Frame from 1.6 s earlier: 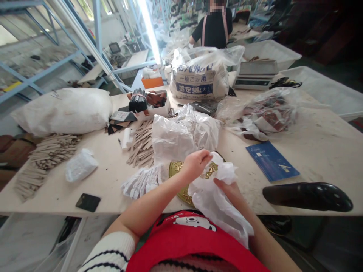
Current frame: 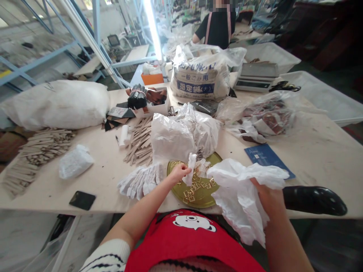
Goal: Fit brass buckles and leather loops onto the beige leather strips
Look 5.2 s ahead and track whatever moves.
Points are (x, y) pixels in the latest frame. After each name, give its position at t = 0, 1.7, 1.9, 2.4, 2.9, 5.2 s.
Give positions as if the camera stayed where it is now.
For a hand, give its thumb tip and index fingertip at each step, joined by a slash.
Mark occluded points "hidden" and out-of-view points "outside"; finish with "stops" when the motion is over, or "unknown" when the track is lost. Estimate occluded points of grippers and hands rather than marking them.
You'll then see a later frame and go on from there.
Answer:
crumpled white tissue paper bundle: (243, 193) hidden (232, 198) (245, 194) (245, 195) (227, 186)
white tissue buckle packet: (191, 169) (203, 163) (214, 171) hidden hidden hidden
left hand: (191, 169)/(186, 171) (199, 156)/(197, 156) (224, 181)/(224, 181) (204, 164)/(207, 158) (197, 158)/(197, 159) (160, 179)/(160, 176)

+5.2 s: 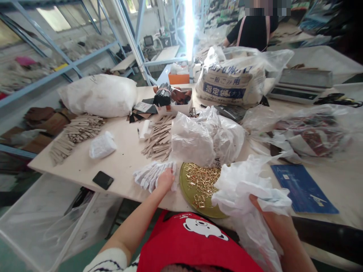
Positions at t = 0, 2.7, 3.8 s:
crumpled white tissue paper bundle: (248, 201) (244, 220) (244, 210)
left hand: (174, 176)/(174, 174) (230, 183)/(228, 187) (197, 186)/(196, 183)
right hand: (253, 203)/(249, 199) (243, 214)/(237, 203) (245, 208)/(242, 203)

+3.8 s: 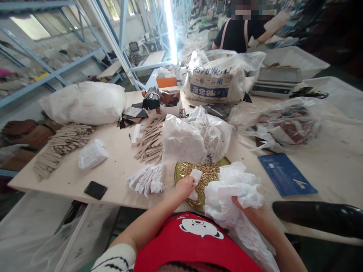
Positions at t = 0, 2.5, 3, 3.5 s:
crumpled white tissue paper bundle: (234, 200) hidden (225, 210) (217, 207)
white tissue buckle packet: (195, 183) (202, 173) hidden hidden
left hand: (192, 184)/(190, 182) (202, 170)/(200, 171) (214, 197)/(216, 200) (166, 185)/(167, 184)

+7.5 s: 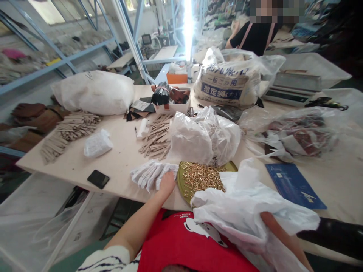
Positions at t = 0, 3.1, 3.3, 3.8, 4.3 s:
crumpled white tissue paper bundle: (250, 212) hidden (253, 217) (238, 211) (240, 208)
white tissue buckle packet: (171, 172) (211, 170) (218, 166) (217, 172) hidden
left hand: (173, 182)/(174, 175) (205, 163)/(205, 163) (215, 155)/(214, 155) (202, 190)/(205, 187) (157, 177)/(160, 172)

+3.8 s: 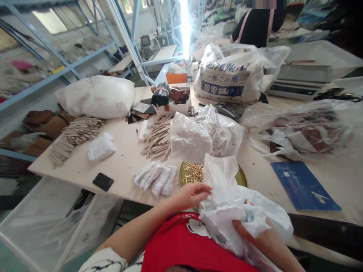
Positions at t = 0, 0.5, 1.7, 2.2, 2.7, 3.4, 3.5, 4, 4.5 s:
crumpled white tissue paper bundle: (241, 215) (244, 211) (246, 218) (247, 220) (254, 224) (254, 221) (255, 219) hidden hidden
white tissue buckle packet: (169, 181) (169, 181) (183, 178) (193, 181) (210, 174) (207, 165) (206, 164) (217, 167) (232, 172)
white tissue buckle packet: (159, 181) (159, 175) (172, 175) stops
left hand: (203, 193)/(207, 189) (159, 179)/(161, 174) (179, 181)/(182, 178) (190, 174)/(191, 178) (208, 167)/(207, 171) (202, 174)/(199, 166) (202, 174)/(200, 169) (207, 156)/(204, 158) (228, 157)/(221, 160)
right hand: (236, 217)/(235, 214) (246, 223)/(243, 219) (252, 231)/(248, 223) (258, 234)/(246, 225) (263, 237)/(254, 226) (259, 229)/(252, 221) (259, 230)/(251, 221) unknown

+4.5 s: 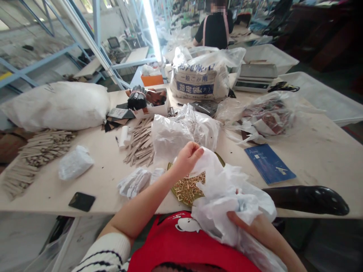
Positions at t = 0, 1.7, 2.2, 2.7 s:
crumpled white tissue paper bundle: hidden (229, 209) (218, 204) (222, 206)
left hand: (203, 152)/(198, 155) (197, 158)/(198, 157) (168, 184)/(166, 177) (161, 172)/(161, 173)

